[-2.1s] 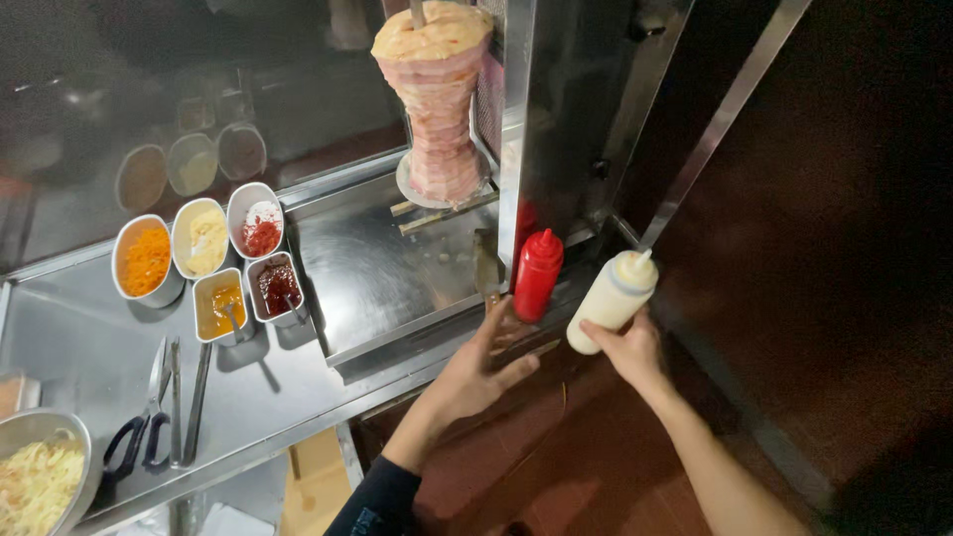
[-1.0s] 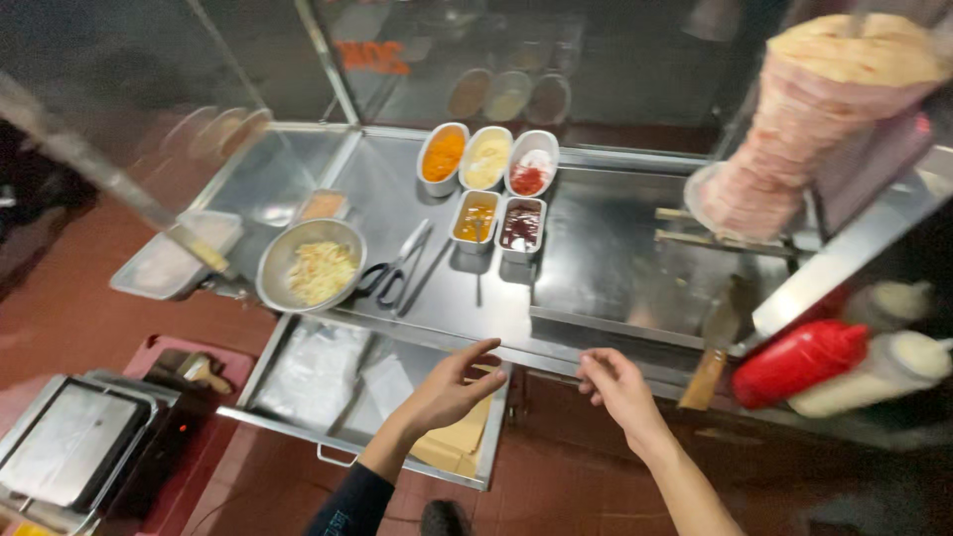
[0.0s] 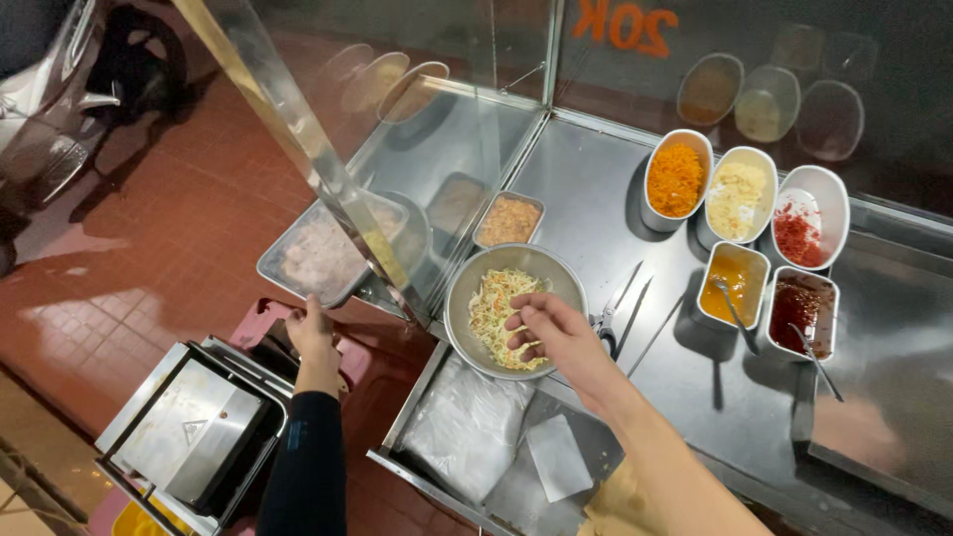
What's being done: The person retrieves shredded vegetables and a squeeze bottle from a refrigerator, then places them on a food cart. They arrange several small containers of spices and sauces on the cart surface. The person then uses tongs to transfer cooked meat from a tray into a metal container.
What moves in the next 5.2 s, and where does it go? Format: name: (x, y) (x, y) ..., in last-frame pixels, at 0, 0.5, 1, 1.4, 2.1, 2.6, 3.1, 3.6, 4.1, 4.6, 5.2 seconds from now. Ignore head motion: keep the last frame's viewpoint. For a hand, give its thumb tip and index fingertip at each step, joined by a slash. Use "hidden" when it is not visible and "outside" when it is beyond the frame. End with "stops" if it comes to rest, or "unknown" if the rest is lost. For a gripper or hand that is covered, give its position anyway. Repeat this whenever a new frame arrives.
rectangular metal tray: (332, 250) (313, 258) (296, 447) (610, 524) (710, 498) (698, 474) (726, 443) (733, 421) (914, 472) outside outside
translucent plastic lid: (332, 246) (313, 253) (295, 442) (606, 510) (701, 482) (732, 490) (519, 332) (509, 297) stops
metal tongs: (637, 331) (637, 331) (637, 331) (637, 331) (637, 331) (637, 331) (637, 331) (637, 331) (637, 331) (637, 331) (663, 328)
pile of cooked sliced meat: (328, 250) (312, 255) (295, 453) outside (731, 511) (730, 502) (738, 456) (735, 432) (929, 487) outside outside
left hand: (314, 295)/(311, 305) (309, 304)/(314, 307) (325, 526)/(331, 511) outside outside outside (429, 342)/(456, 348) (492, 373)/(474, 358) (821, 443)/(799, 411) (623, 448)/(616, 438) (650, 375)/(644, 333)
right hand: (531, 314)/(516, 311) (466, 339)/(454, 339) (431, 475)/(420, 461) outside (750, 527)/(735, 497) (748, 510)/(736, 483) (829, 489)/(778, 455) (840, 463)/(762, 443) outside outside outside

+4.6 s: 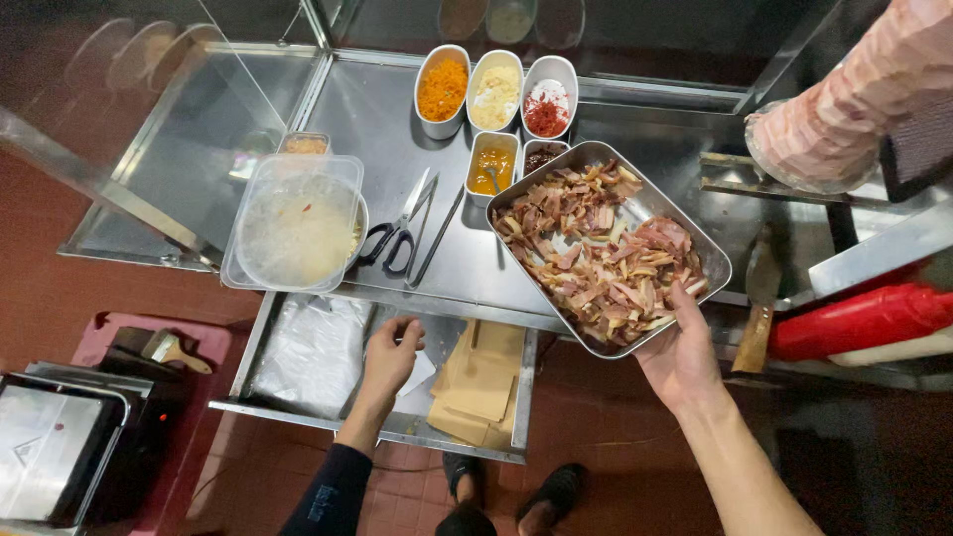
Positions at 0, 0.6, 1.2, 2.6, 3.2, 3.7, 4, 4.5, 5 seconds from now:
rectangular metal tray: (609, 247) (606, 234) (523, 315) (471, 283) (471, 283) (479, 284) (506, 305) (700, 296) (773, 272)
metal tongs: (432, 234) (450, 216) (430, 254) (384, 274) (435, 265) (406, 272) (399, 248) (587, 204) (734, 283)
pile of cooked sliced meat: (603, 250) (601, 237) (520, 312) (469, 285) (469, 285) (477, 286) (503, 307) (696, 296) (770, 272)
left hand: (417, 318)/(420, 316) (449, 259)/(434, 225) (431, 304)/(407, 290) (373, 309)/(365, 284) (415, 295)/(403, 284) (400, 313)/(383, 301) (414, 300)/(395, 312) (622, 267)/(611, 249) (675, 313)/(683, 269)
right hand: (677, 282)/(643, 269) (673, 274)/(641, 258) (615, 311)/(577, 306) (489, 330)/(476, 351) (517, 325)/(529, 346) (519, 330)/(502, 340) (587, 327)/(558, 333) (747, 358)/(719, 330) (819, 304)/(791, 290)

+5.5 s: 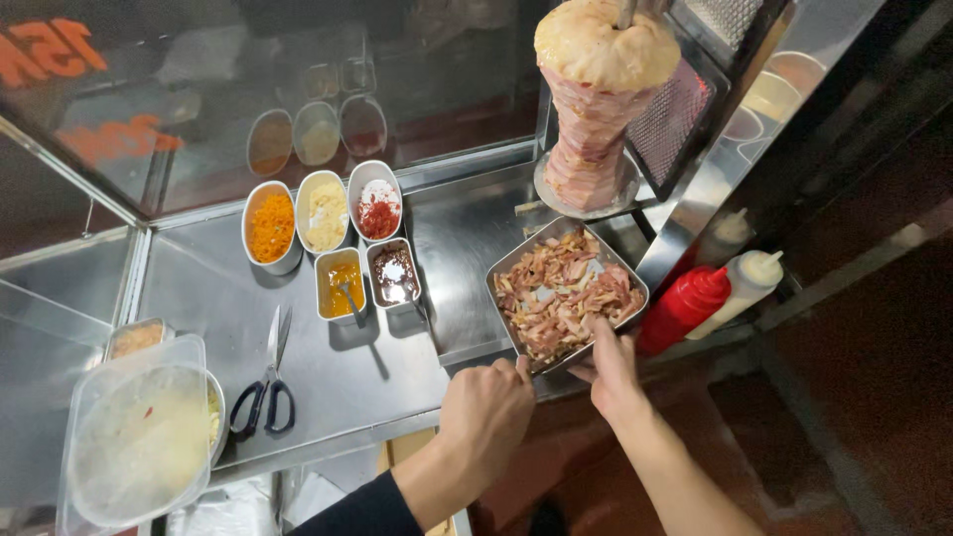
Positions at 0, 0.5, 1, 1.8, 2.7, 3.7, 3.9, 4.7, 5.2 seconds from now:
rectangular metal tray: (567, 293) (537, 318) (520, 315) (523, 302) (531, 285) (527, 283) (527, 286) (529, 290) (540, 296)
metal tongs: (529, 365) (484, 316) (528, 312) (541, 318) (567, 320) (550, 325) (547, 286) (534, 333) (528, 288)
pile of cooked sliced meat: (566, 296) (533, 319) (522, 305) (524, 290) (521, 270) (519, 278) (513, 268) (512, 282) (534, 290)
left hand: (508, 393)/(518, 361) (431, 342)/(440, 328) (504, 334)/(501, 338) (498, 355)/(495, 340) (532, 346)/(527, 337) (525, 350)/(522, 348) (523, 335)/(518, 323) (501, 368)/(501, 369) (483, 295)/(484, 301)
right hand: (590, 322)/(588, 315) (563, 340)/(550, 340) (547, 345)/(531, 347) (551, 340)/(547, 335) (563, 337)/(592, 319) (552, 345)/(575, 327) (548, 338)/(562, 323) (566, 324)/(548, 315) (570, 326)/(562, 319)

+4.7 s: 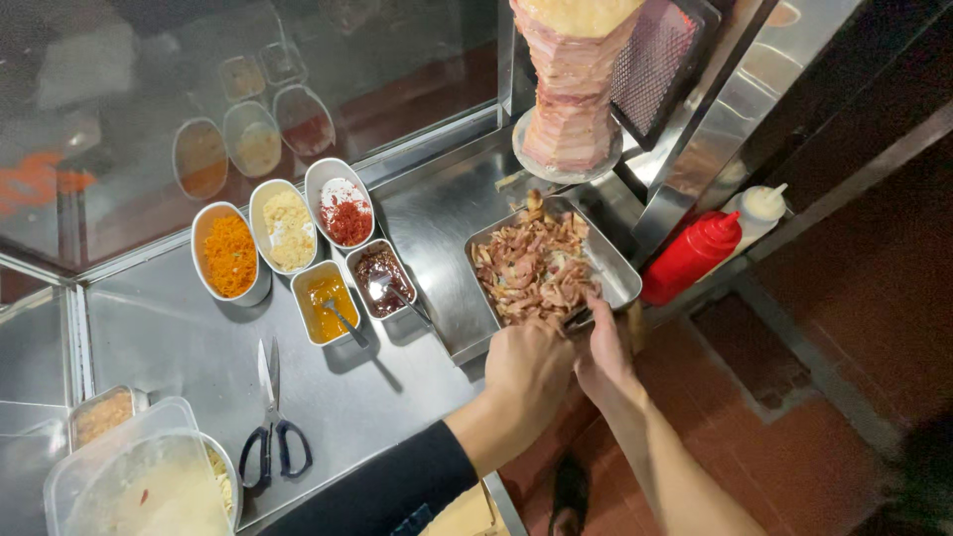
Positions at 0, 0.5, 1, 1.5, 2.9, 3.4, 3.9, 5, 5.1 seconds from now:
rectangular metal tray: (552, 272) (567, 277) (564, 282) (565, 288) (563, 282) (556, 292) (558, 286) (567, 299) (570, 299)
metal tongs: (575, 320) (560, 273) (571, 339) (549, 283) (560, 345) (551, 352) (542, 359) (521, 292) (521, 304)
pile of cooked sliced meat: (532, 268) (559, 272) (548, 278) (563, 277) (548, 276) stops
left hand: (548, 365)/(547, 366) (512, 290)/(513, 297) (554, 372)/(548, 378) (522, 296)/(518, 302) (531, 386)/(531, 390) (510, 298)/(506, 307) (507, 367)/(509, 363) (491, 289)/(491, 289) (479, 304)/(477, 307)
right hand: (595, 300)/(571, 293) (602, 302)/(587, 295) (584, 316)/(580, 313) (590, 324)/(592, 321) (577, 327)/(571, 320) (576, 328)/(582, 326) (578, 326)/(577, 321) (596, 325)/(614, 312) (599, 327)/(620, 314)

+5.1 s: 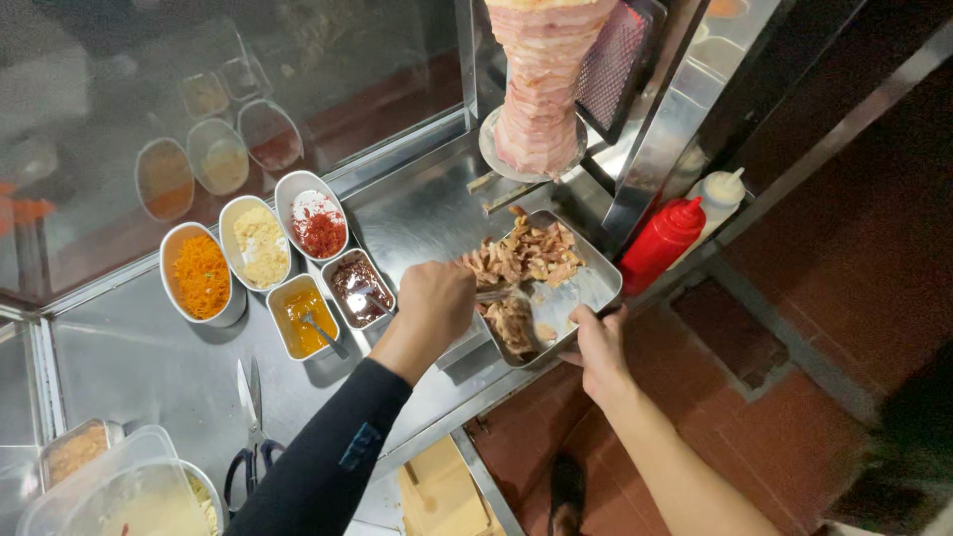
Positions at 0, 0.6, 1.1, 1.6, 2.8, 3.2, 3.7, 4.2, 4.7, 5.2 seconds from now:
rectangular metal tray: (545, 287) (531, 282) (542, 283) (537, 285) (518, 292) (513, 299) (535, 284) (543, 286) (521, 300) (527, 296)
metal tongs: (496, 295) hidden hidden (494, 309) (531, 286) (515, 301) (489, 325) (489, 321) (505, 318) (520, 314)
pile of cooked sliced meat: (520, 271) (494, 267) (511, 259) (507, 263) (465, 255) (460, 249) (455, 269) (460, 272) stops
left hand: (454, 299)/(453, 302) (480, 360)/(484, 367) (474, 307)/(475, 309) (451, 293)/(447, 295) (513, 296)/(508, 293) (485, 265)/(480, 269) (484, 375)/(485, 374) (475, 354)/(475, 363) (487, 325)/(485, 328) (489, 327)/(489, 332)
right hand: (575, 312)/(595, 298) (557, 322)/(551, 316) (562, 319)/(561, 320) (561, 313)/(559, 313) (548, 314)/(548, 308) (552, 314)/(555, 302) (568, 316)/(585, 287) (572, 314)/(592, 285) (541, 321)/(540, 311) (554, 313)/(582, 275)

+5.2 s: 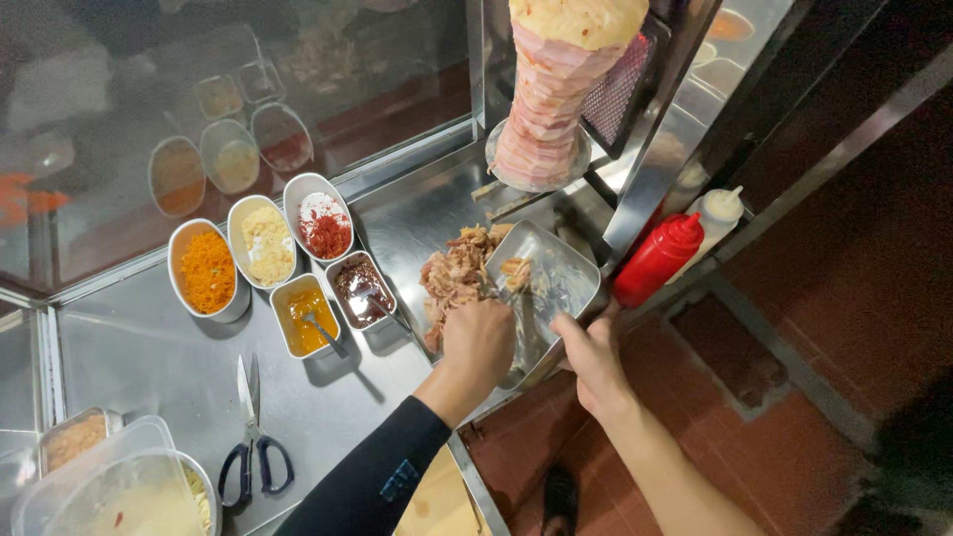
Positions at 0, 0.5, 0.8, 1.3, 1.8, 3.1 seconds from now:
rectangular metal tray: (530, 302) (541, 305) (550, 304) (547, 283) (550, 285) (598, 284)
metal tongs: (523, 320) (506, 266) (500, 280) (504, 332) hidden hidden
left hand: (492, 332)/(491, 337) (486, 299)/(486, 302) (475, 300)/(471, 298) (491, 365)/(491, 361) (452, 328)/(454, 315) (457, 318)/(457, 321)
right hand: (556, 319)/(585, 284) (571, 321)/(595, 291) (603, 291)/(620, 275) (598, 292)/(630, 256) (605, 294)/(628, 248) (665, 323)/(702, 274)

